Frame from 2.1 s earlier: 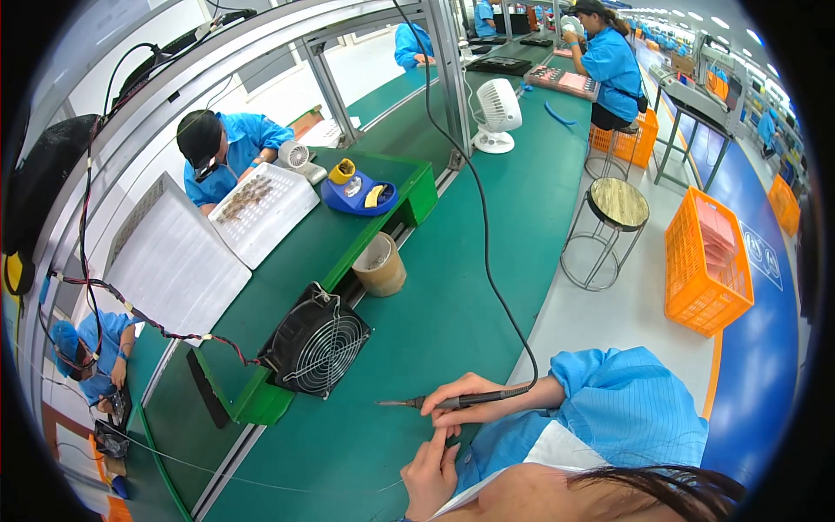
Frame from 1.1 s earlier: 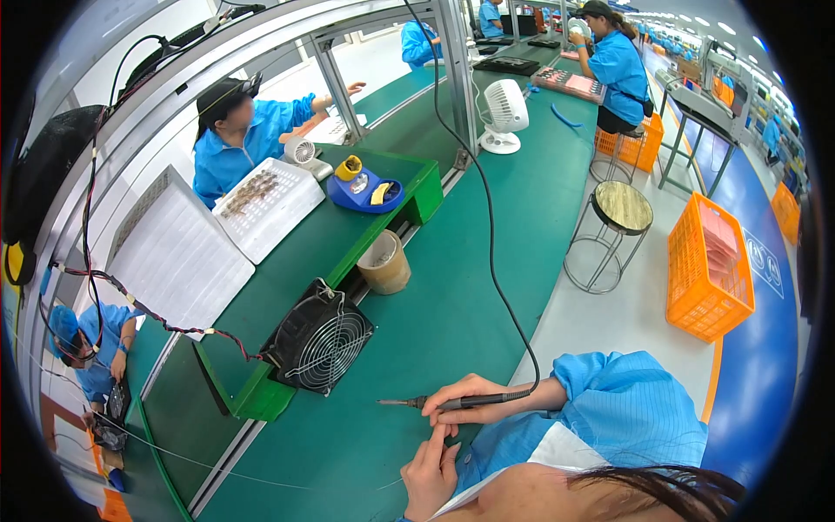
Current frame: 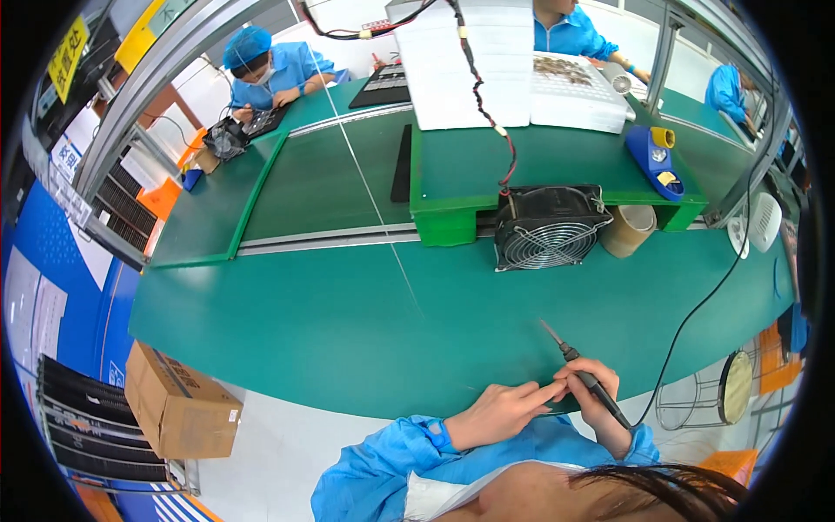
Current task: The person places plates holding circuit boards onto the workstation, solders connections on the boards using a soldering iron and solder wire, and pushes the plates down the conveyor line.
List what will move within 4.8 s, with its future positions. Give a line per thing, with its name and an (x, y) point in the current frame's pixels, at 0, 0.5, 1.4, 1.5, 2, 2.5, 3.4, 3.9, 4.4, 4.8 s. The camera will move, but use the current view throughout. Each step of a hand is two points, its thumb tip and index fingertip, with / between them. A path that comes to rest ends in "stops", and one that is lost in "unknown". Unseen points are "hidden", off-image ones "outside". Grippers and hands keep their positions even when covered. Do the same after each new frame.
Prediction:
soldering iron: (586, 376) (587, 375) (589, 376) (587, 376) (585, 376) (603, 374) (608, 376) (595, 373) (595, 365) (597, 360)
black plate holding circuit boards: (386, 86) (386, 86) (386, 86) (386, 86) (386, 86) (386, 86) (353, 171) (334, 180) (309, 219) (339, 273)
left hand: (543, 411)/(564, 380) (544, 411)/(564, 382) (544, 412)/(566, 381) (544, 412)/(564, 380) (540, 411)/(563, 376) (414, 326)/(430, 324) (315, 216)/(290, 224) (283, 211)/(274, 217) (242, 264)/(240, 274) (309, 348)/(298, 361)
right hand: (570, 377)/(566, 364) (571, 378)/(569, 363) (571, 377)/(569, 364) (570, 377)/(568, 364) (568, 377)/(564, 366) (589, 373)/(588, 359) (596, 374)/(599, 356) (581, 378)/(588, 353) (578, 366)/(587, 343) (577, 363)/(592, 335)

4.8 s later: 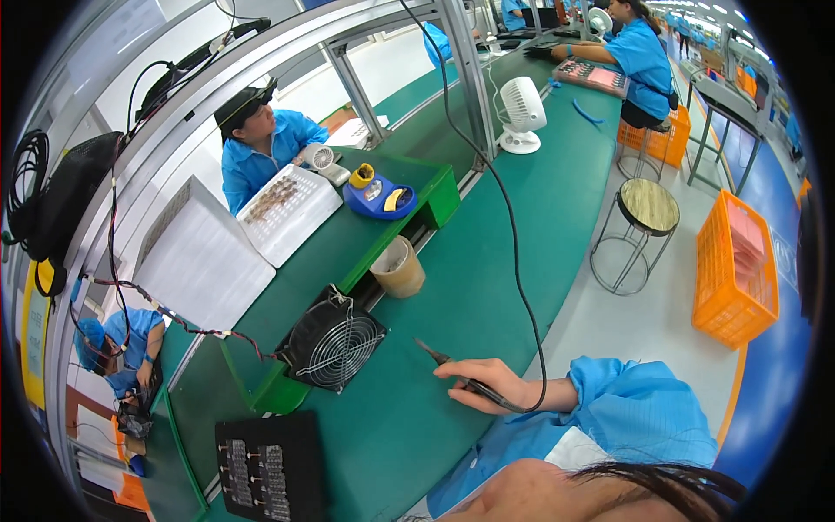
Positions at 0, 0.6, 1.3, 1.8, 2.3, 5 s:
soldering iron: (467, 380) (453, 416) (500, 355) (523, 318) (471, 372) (388, 410)
solder wire: (197, 436) (197, 436) (197, 436) (210, 441) (227, 448) (234, 514)
black plate holding circuit boards: (270, 471) (351, 471) (403, 432) (427, 413) (417, 418) (417, 418)
left hand: outside (428, 496)/(432, 515) (456, 508)/(482, 503) (351, 509)/(367, 504) (407, 478)/(426, 482) (331, 460)/(323, 456)
right hand: (456, 395)/(440, 373) (443, 439)/(421, 413) (492, 375)/(475, 350) (512, 331)/(498, 312) (480, 403)/(453, 383) (388, 425)/(365, 413)

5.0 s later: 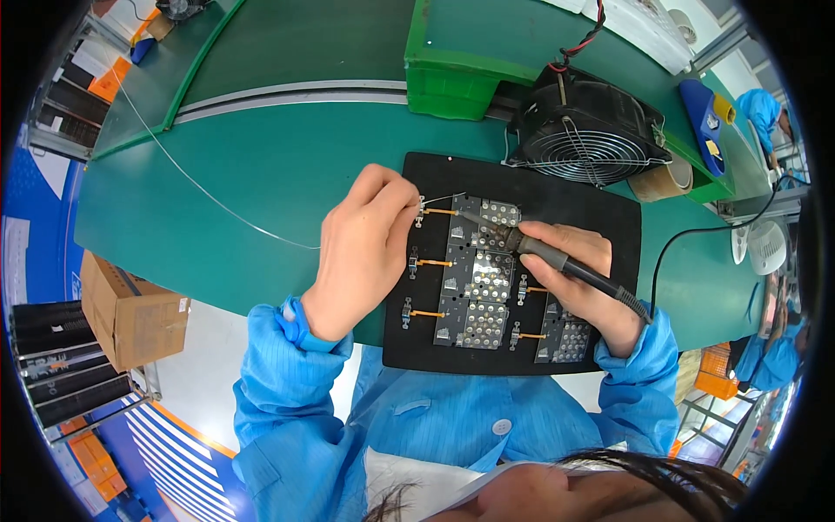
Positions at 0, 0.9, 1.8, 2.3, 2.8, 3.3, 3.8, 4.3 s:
soldering iron: (548, 254) (549, 252) (551, 248) (550, 247) (550, 248) (626, 279) (690, 241) (548, 317)
solder wire: (202, 192) (249, 165) (247, 162) (248, 164) (248, 163) (428, 191) (196, 181) hidden
left hand: (410, 213)/(413, 202) (438, 213)/(438, 204) (440, 215)/(438, 206) (440, 217)/(438, 206) (440, 217)/(439, 205) (417, 209)/(414, 199) (380, 245)/(378, 241) unknown
right hand: (521, 261)/(523, 224) (522, 259)/(524, 223) (527, 259)/(525, 222) (527, 257)/(524, 221) (525, 261)/(524, 224) (610, 290)/(612, 255) (682, 230)/(697, 213) (522, 324)/(525, 288)

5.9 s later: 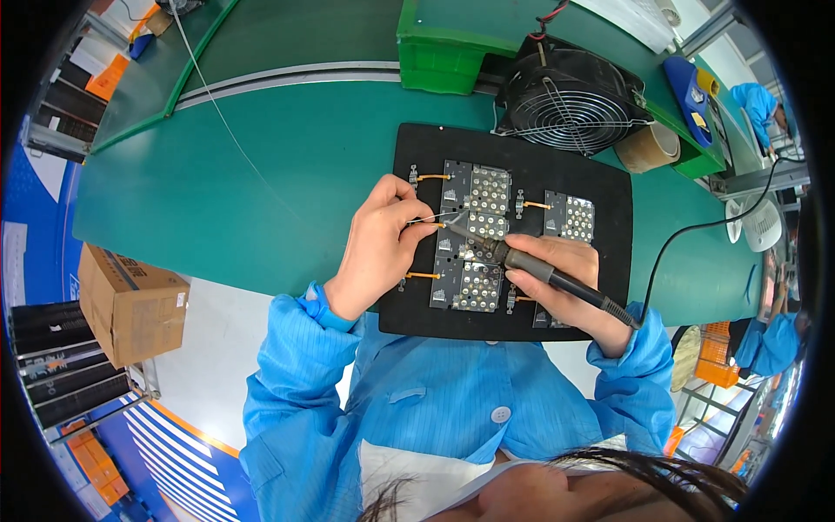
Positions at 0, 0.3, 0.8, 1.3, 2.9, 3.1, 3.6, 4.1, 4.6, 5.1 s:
soldering iron: (535, 268) (534, 265) (536, 263) (537, 261) (538, 257) (559, 258) (688, 218) (604, 274) (529, 313) (530, 313)
solder wire: (237, 144) (236, 152) (240, 151) (238, 151) (242, 157) (234, 137) (209, 152) (196, 189) (217, 192) (248, 181)
left hand: (427, 227)/(429, 216) (429, 227)/(429, 218) (429, 228)/(429, 217) (429, 229)/(429, 217) (428, 229)/(428, 218) (429, 228)/(429, 216) (384, 233)/(383, 231) (382, 276)/(385, 273) (397, 285)/(399, 282) (413, 282)/(415, 279)
right hand: (508, 277)/(511, 237) (509, 277)/(510, 238) (509, 276)/(513, 235) (510, 278)/(513, 236) (516, 271)/(513, 233) (535, 273)/(535, 236) (677, 205)/(691, 190) (582, 274)/(594, 241) (506, 317)/(505, 288) (506, 320)/(508, 288)

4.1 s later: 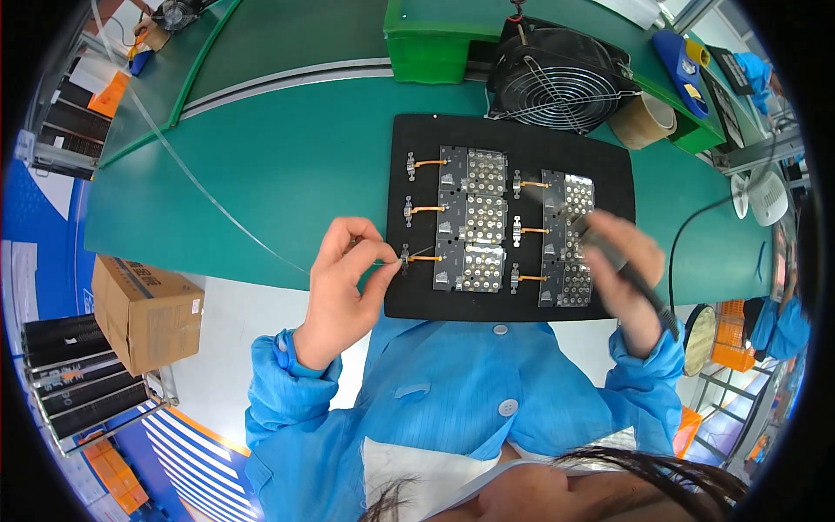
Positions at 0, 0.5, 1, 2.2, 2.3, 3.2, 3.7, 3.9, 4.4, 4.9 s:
soldering iron: (607, 251) (533, 293) (534, 293) (536, 290) (536, 290) (537, 280) stops
solder wire: (202, 189) (222, 191) (252, 179) hidden hidden (259, 173) (264, 175) (262, 175) (262, 176) (254, 171)
left hand: (385, 264)/(386, 260) (400, 272)/(400, 268) (416, 268)/(417, 265) unknown
right hand: (585, 252)/(594, 217) (510, 299)/(507, 269) (510, 302)/(510, 270) (513, 298)/(510, 265) (512, 299)/(511, 266) (515, 294)/(513, 260) stops

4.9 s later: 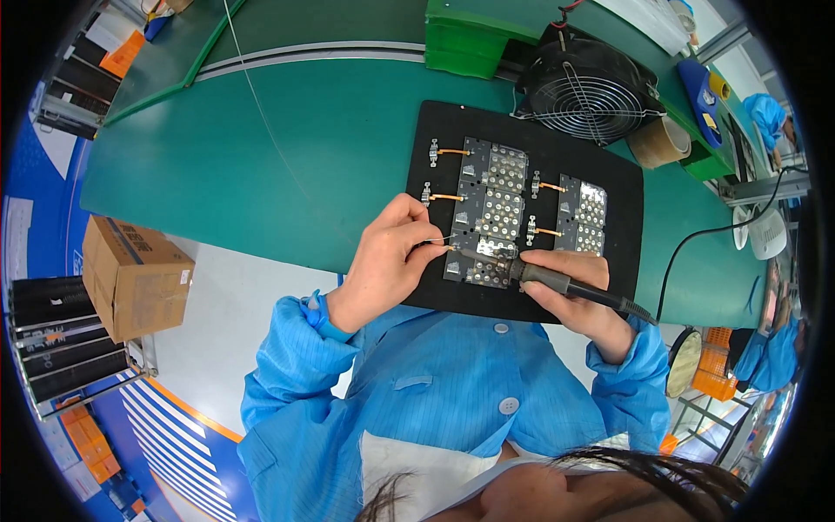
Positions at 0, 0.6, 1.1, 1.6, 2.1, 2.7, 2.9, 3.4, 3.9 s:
soldering iron: (547, 278) (546, 281) (575, 280) (673, 271) (704, 210) (632, 250) (621, 249) (639, 231) (621, 234)
solder wire: (271, 137) (271, 140) (419, 211) (273, 91) (449, 14) (449, 14) (410, 87) (351, 46) (352, 50)
left hand: (437, 248)/(438, 240) (439, 248)/(438, 240) (409, 225)/(405, 216) (405, 178)/(398, 179) (567, 210)/(562, 209) (585, 274)/(592, 270) (553, 260)/(566, 252) (506, 200)/(516, 194) (508, 203)/(518, 195)
right hand: (525, 290)/(526, 256) (524, 292)/(524, 258) (555, 291)/(556, 258) (670, 280)/(672, 252) (696, 202)/(705, 184) (609, 272)/(622, 236) (601, 262)/(607, 228) (622, 244)/(625, 210) (606, 239)/(609, 212)

